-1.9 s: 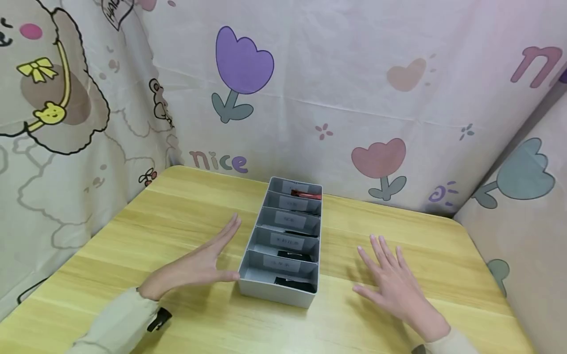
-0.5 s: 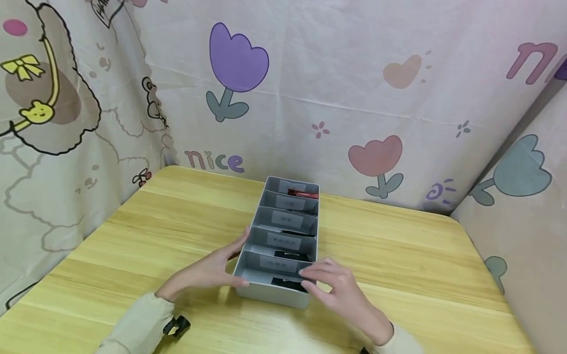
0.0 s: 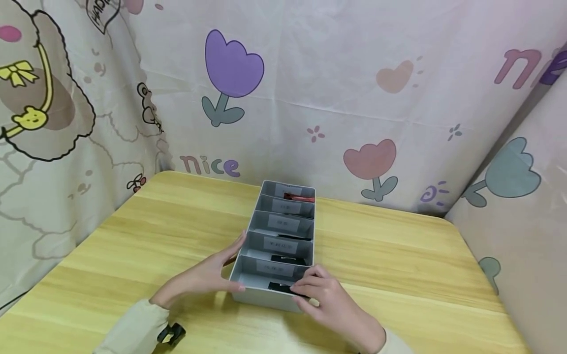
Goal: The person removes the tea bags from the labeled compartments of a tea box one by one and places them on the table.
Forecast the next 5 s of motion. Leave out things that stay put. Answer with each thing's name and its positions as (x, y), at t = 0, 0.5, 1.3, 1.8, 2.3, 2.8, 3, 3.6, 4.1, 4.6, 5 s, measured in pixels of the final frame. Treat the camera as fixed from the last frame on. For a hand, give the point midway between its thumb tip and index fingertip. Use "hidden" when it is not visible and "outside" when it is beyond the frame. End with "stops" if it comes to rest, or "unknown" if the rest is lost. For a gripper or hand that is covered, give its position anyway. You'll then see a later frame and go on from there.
black tea bag with yellow label: (285, 288) (287, 292) (287, 290) (286, 283) (289, 273) (298, 264) (303, 259) (317, 249) (325, 248) (334, 245) (335, 247)
right hand: (284, 297) (283, 299) (285, 297) (285, 281) (287, 264) (299, 251) (305, 244) (317, 233) (324, 231) (334, 229) (334, 232)

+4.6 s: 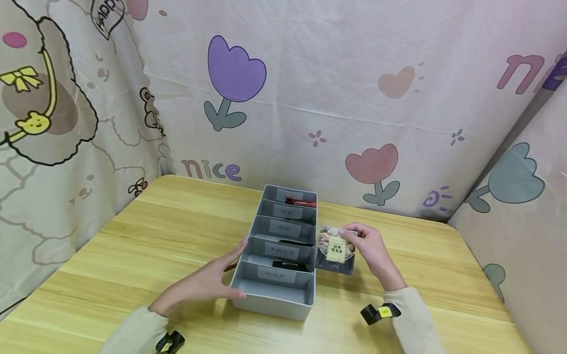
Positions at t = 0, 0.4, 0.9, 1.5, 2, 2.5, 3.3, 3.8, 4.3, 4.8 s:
black tea bag with yellow label: (336, 251) (338, 252) (335, 260) (332, 263) stops
right hand: (336, 234) (336, 237) (333, 246) (329, 250) (330, 248) (331, 244) (311, 250) (293, 260) (287, 267) (288, 274)

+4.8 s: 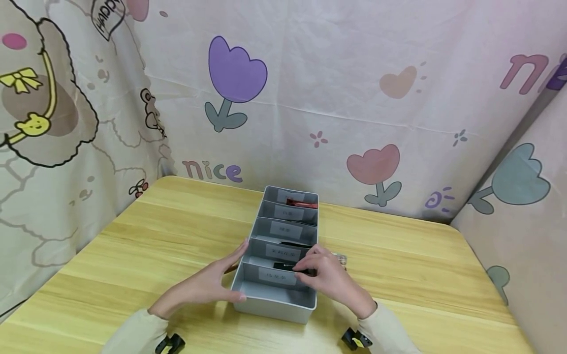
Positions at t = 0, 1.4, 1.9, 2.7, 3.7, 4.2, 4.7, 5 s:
black tea bag with teal label: (289, 266) (292, 270) (292, 266) (302, 259) (330, 264) (353, 267) (364, 270) (367, 273)
right hand: (288, 276) (298, 279) (295, 268) (313, 251) (337, 246) (359, 250) (367, 256) (371, 259)

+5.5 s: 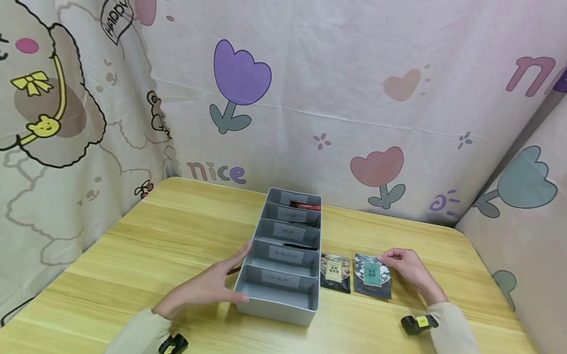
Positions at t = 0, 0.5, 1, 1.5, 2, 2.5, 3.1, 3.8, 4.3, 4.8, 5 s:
right hand: (376, 263) (374, 266) (374, 266) (374, 261) (374, 258) (345, 247) (313, 248) (307, 250) (307, 250) (310, 246) (310, 245)

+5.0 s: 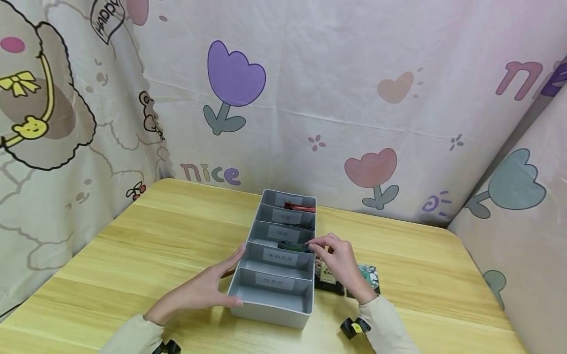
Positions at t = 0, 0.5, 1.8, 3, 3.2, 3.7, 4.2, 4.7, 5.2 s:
black tea bag with green label: (296, 247) (297, 244) (304, 254) (327, 261) (336, 262) (365, 269) (388, 277) (401, 284) (401, 287)
right hand: (305, 248) (309, 243) (317, 239) (338, 243) (347, 245) (375, 254) (397, 263) (408, 271) (408, 274)

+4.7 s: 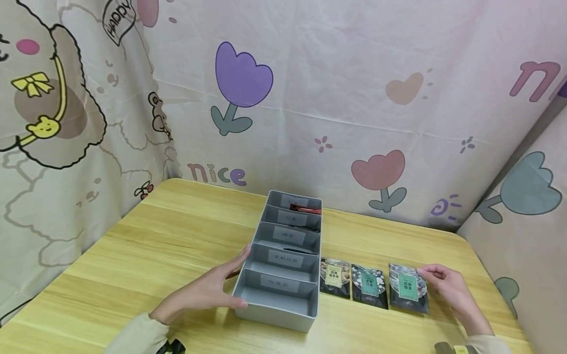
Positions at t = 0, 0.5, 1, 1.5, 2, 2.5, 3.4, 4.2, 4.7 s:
right hand: (416, 275) (416, 278) (414, 278) (414, 277) (415, 274) (414, 274) (363, 254) (311, 251) (301, 257)

